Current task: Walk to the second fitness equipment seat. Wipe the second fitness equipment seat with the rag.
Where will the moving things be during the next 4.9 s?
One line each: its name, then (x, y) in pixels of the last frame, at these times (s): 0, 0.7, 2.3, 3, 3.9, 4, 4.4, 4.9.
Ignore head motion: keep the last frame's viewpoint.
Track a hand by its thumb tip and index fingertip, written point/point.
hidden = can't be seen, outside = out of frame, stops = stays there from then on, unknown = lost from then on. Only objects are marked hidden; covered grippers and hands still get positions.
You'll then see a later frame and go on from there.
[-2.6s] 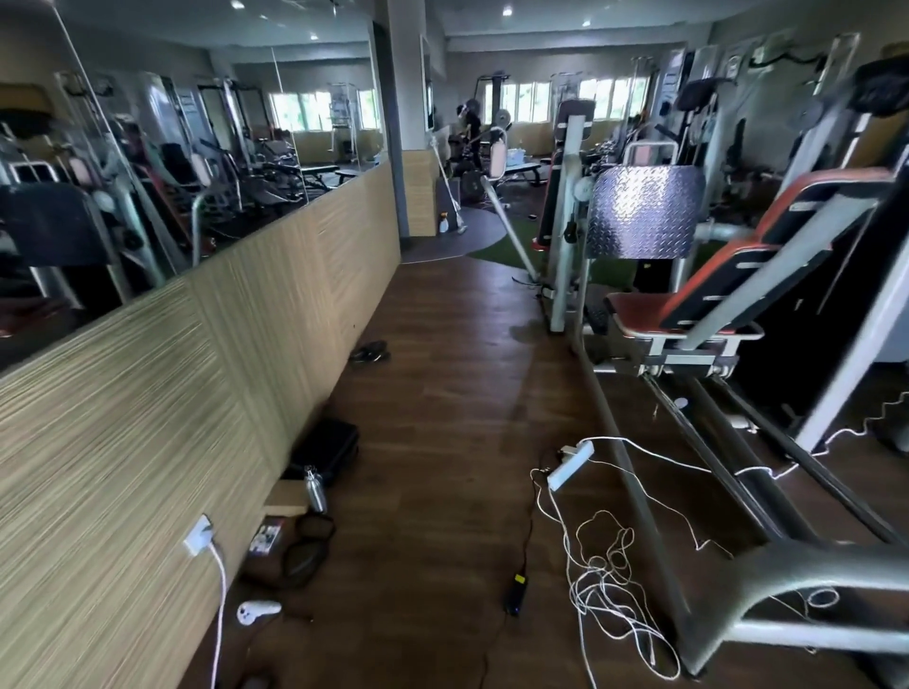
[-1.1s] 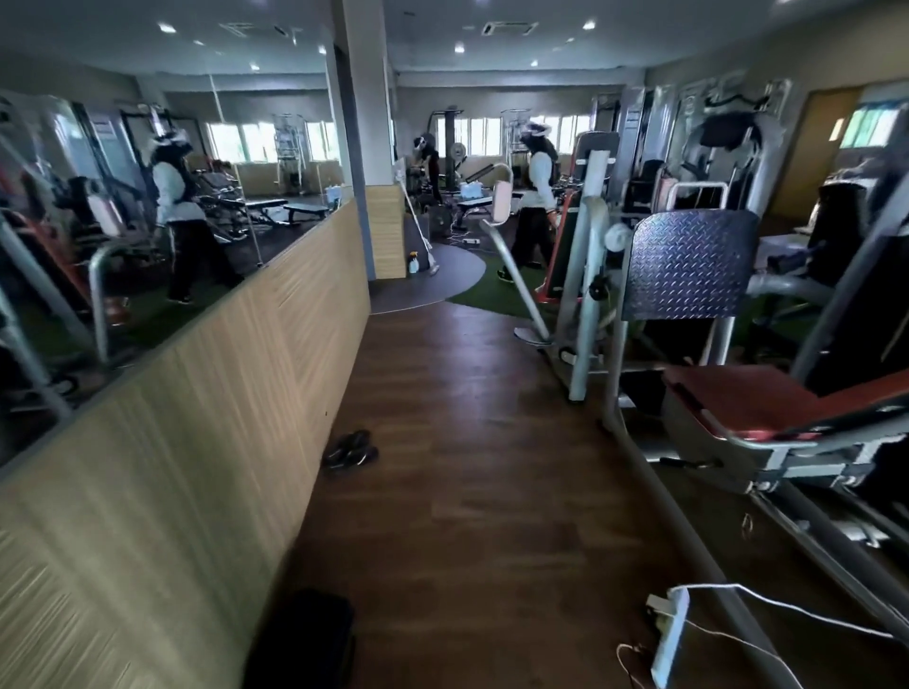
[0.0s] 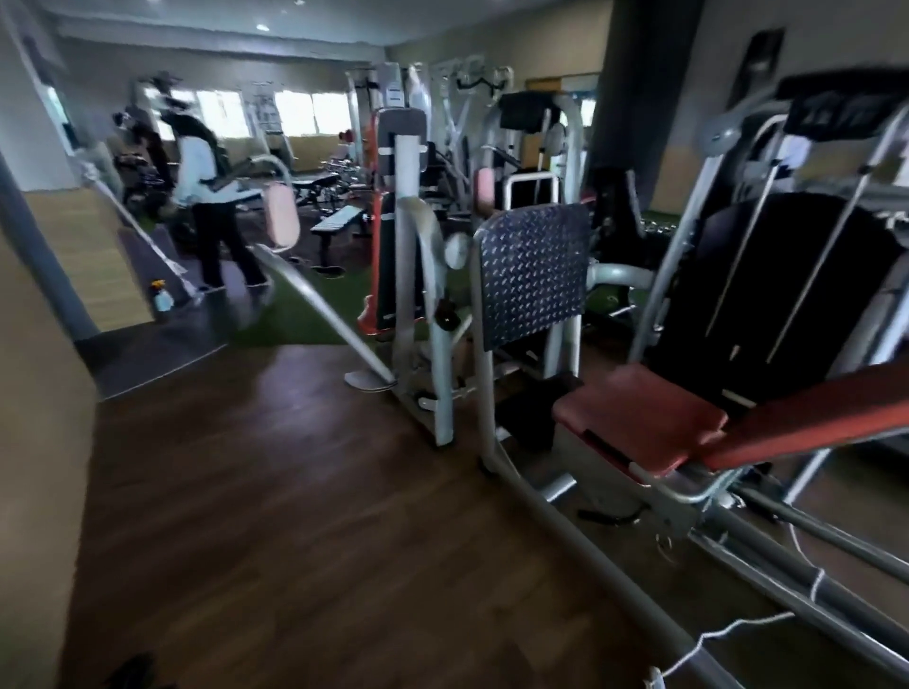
gray cleaning rag: hidden hidden hidden (626, 427) (663, 444) (657, 452) (617, 435) (598, 426)

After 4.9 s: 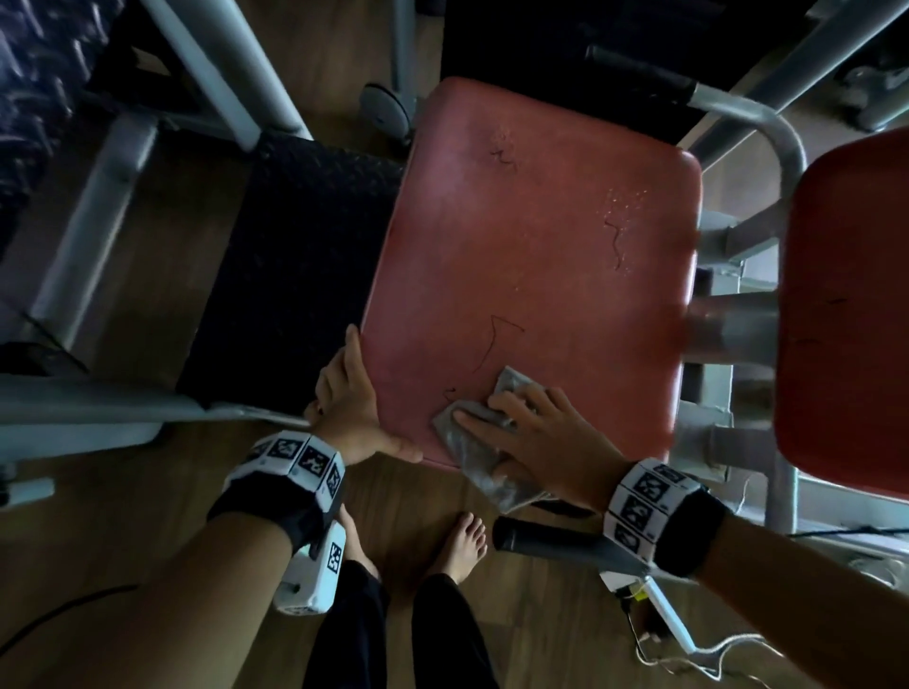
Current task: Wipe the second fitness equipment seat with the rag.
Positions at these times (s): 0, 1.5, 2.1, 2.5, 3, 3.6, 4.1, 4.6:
gray cleaning rag: (497, 438) (493, 425) (408, 348) (443, 204) (415, 277) (504, 430) (511, 399) (514, 404)
left hand: (425, 461)/(353, 325) (414, 454)/(352, 327) (325, 376)/(336, 357) (348, 375)/(344, 352) (334, 370)/(329, 354) (400, 356)/(351, 327) stops
right hand: (496, 475)/(467, 408) (478, 468)/(456, 402) (387, 399)/(367, 334) (413, 236)/(409, 180) (372, 314)/(371, 255) (503, 453)/(479, 387) (528, 389)/(500, 345) (529, 401)/(496, 353)

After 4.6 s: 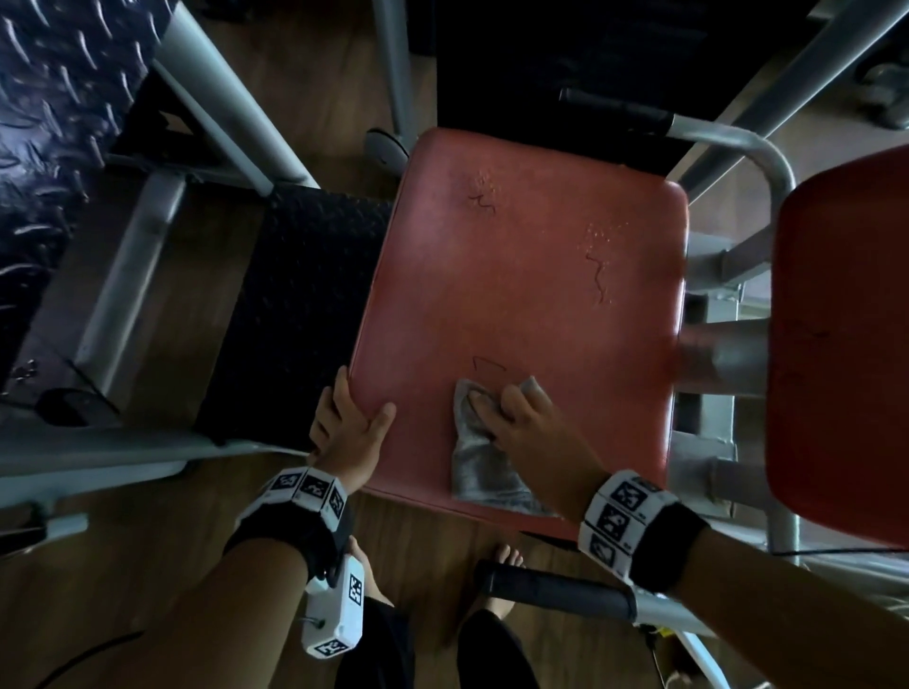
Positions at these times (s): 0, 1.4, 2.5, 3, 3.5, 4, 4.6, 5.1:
gray cleaning rag: (497, 443) (505, 412) (507, 254) (538, 355) (522, 310) (482, 257) (474, 232) (505, 229)
left hand: (390, 402)/(338, 368) (391, 399)/(338, 367) (390, 402)/(339, 368) (391, 400)/(337, 371) (444, 277)/(374, 247) stops
right hand: (513, 440)/(479, 392) (518, 407)/(493, 367) (471, 291)/(470, 240) (497, 390)/(501, 331) (505, 337)/(511, 281) (490, 277)/(473, 224) (481, 253)/(466, 200) (459, 251)/(469, 200)

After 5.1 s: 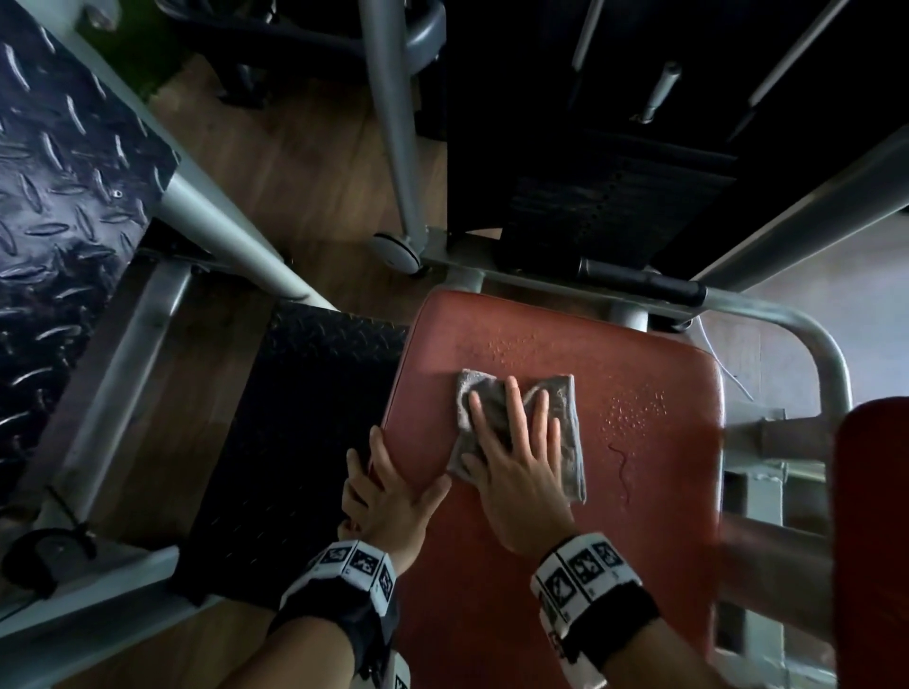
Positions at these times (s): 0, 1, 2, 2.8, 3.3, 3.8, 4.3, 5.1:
gray cleaning rag: (518, 430) (474, 310) (588, 335) (643, 355) (664, 360) (702, 385) (702, 386) (702, 466)
right hand: (465, 452)/(477, 394) (441, 308)/(447, 275) (567, 331)/(561, 295) (628, 340)/(629, 316) (644, 346)/(647, 315) (701, 384)/(725, 352) (700, 389)/(731, 354) (691, 475)/(732, 434)

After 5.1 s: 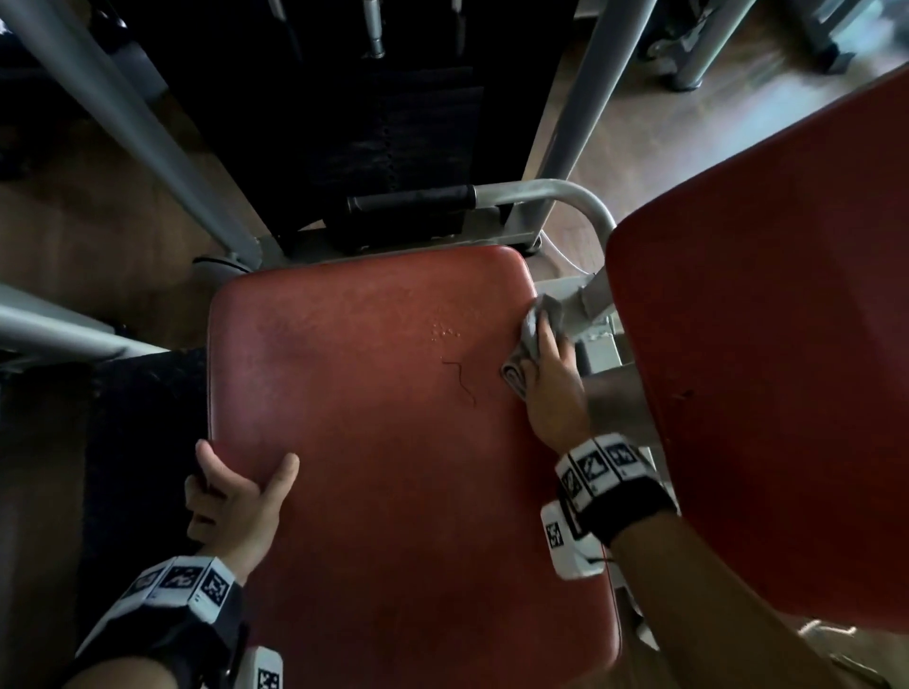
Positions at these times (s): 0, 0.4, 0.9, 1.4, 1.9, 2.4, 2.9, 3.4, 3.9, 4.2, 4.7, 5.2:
gray cleaning rag: (531, 345) (533, 346) (549, 407) (553, 423) (590, 571) (595, 601) (594, 580) (472, 491) (450, 475) (488, 423) (454, 453) (457, 434)
right hand: (526, 357)/(543, 306) (530, 355)/(552, 308) (542, 417)/(570, 365) (549, 439)/(572, 386) (589, 561)/(610, 515) (594, 588)/(611, 548) (567, 614)/(597, 531) (442, 523)/(468, 442) (444, 495)/(443, 433) (481, 445)/(474, 389) (457, 475)/(446, 413) (463, 449)/(442, 391)

